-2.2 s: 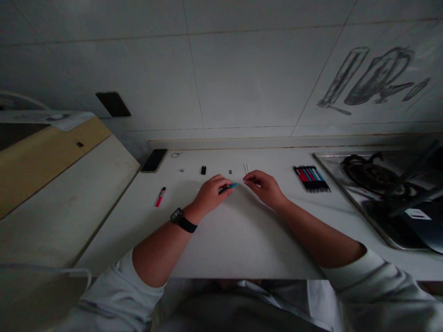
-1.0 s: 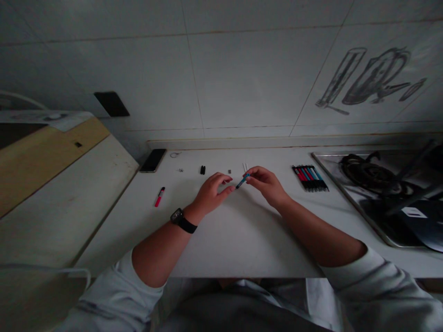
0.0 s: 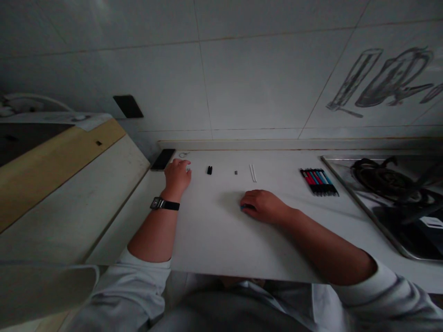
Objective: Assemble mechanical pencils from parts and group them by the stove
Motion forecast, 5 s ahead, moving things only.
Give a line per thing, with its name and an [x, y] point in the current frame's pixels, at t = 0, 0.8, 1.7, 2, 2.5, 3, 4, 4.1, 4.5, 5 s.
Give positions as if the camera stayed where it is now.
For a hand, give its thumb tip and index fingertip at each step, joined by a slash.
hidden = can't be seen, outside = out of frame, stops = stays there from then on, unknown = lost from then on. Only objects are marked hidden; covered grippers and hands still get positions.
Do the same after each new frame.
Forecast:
black pencil grip section: [211, 171] [211, 171] [217, 171] [228, 168] [248, 176] [245, 177] [241, 183] stops
small silver pencil tip: [189, 171] hidden hidden hidden [230, 175] [230, 177] [232, 184] stops
left hand: [189, 171]/[190, 164] [206, 167]/[205, 167] [200, 161]/[199, 163] [208, 165]/[206, 166] [230, 177]/[228, 175] [230, 178]/[228, 180] [232, 182]/[231, 187] [233, 182]/[231, 188] [233, 182]/[231, 189] [232, 185]/[232, 183]
right hand: [245, 209]/[243, 210] [242, 190]/[238, 187] [218, 172]/[216, 173] [229, 171]/[226, 169] [249, 180]/[246, 174] [250, 181]/[246, 179] [246, 186]/[241, 184] stops

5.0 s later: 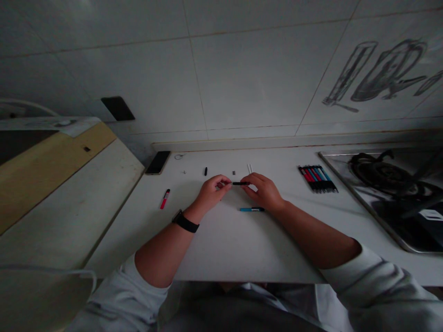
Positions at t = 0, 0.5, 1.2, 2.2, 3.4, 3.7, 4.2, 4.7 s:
black pencil grip section: [237, 184] [237, 183] [238, 184] [238, 184] [229, 178] [229, 178] [234, 182] [235, 184]
small dark pencil part: [235, 172] [235, 172] [235, 172] [235, 172] [235, 172] [238, 175] [243, 179] [240, 182]
right hand: [243, 186]/[240, 185] [244, 188]/[241, 182] [244, 188]/[242, 184] [244, 188]/[241, 186] [240, 174]/[235, 172] [239, 175]/[237, 177] [245, 178]/[246, 178] [241, 181]/[243, 181]

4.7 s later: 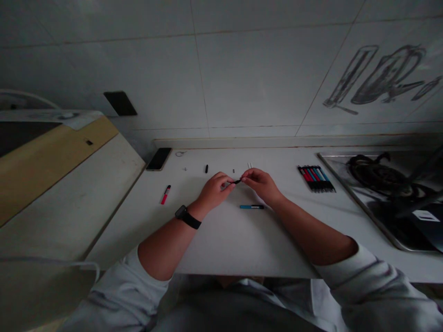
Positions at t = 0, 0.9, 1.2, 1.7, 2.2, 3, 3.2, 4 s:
black pencil grip section: [236, 182] [232, 173] [232, 174] [232, 175] [232, 180] [236, 186] [236, 187] [229, 170]
thin white pencil lead tube: [251, 166] [252, 169] [254, 171] [257, 179] [244, 180] [244, 185] [249, 186] [232, 159]
left hand: [234, 186]/[234, 184] [230, 178]/[231, 179] [230, 178]/[231, 179] [229, 178]/[229, 179] [230, 184]/[229, 183] [234, 189]/[233, 188] [236, 190]/[235, 188] [228, 173]/[229, 175]
right hand: [242, 179]/[244, 179] [261, 177]/[253, 175] [261, 178]/[256, 178] [263, 183]/[260, 184] [250, 179]/[246, 181] [246, 184]/[241, 186] [246, 186]/[236, 182] [251, 212]/[249, 208]

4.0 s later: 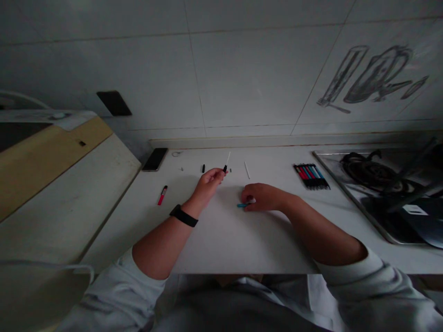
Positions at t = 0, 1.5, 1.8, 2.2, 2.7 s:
blue mechanical pencil barrel: [246, 205] [243, 179] [240, 179] stops
black pencil grip section: [225, 170] [230, 181] stops
left hand: [225, 173]/[226, 174] [228, 184]/[228, 182] stops
right hand: [248, 210]/[246, 206] [244, 178]/[242, 179] [244, 178]/[241, 179] [244, 179]/[241, 180] [242, 181]/[239, 182]

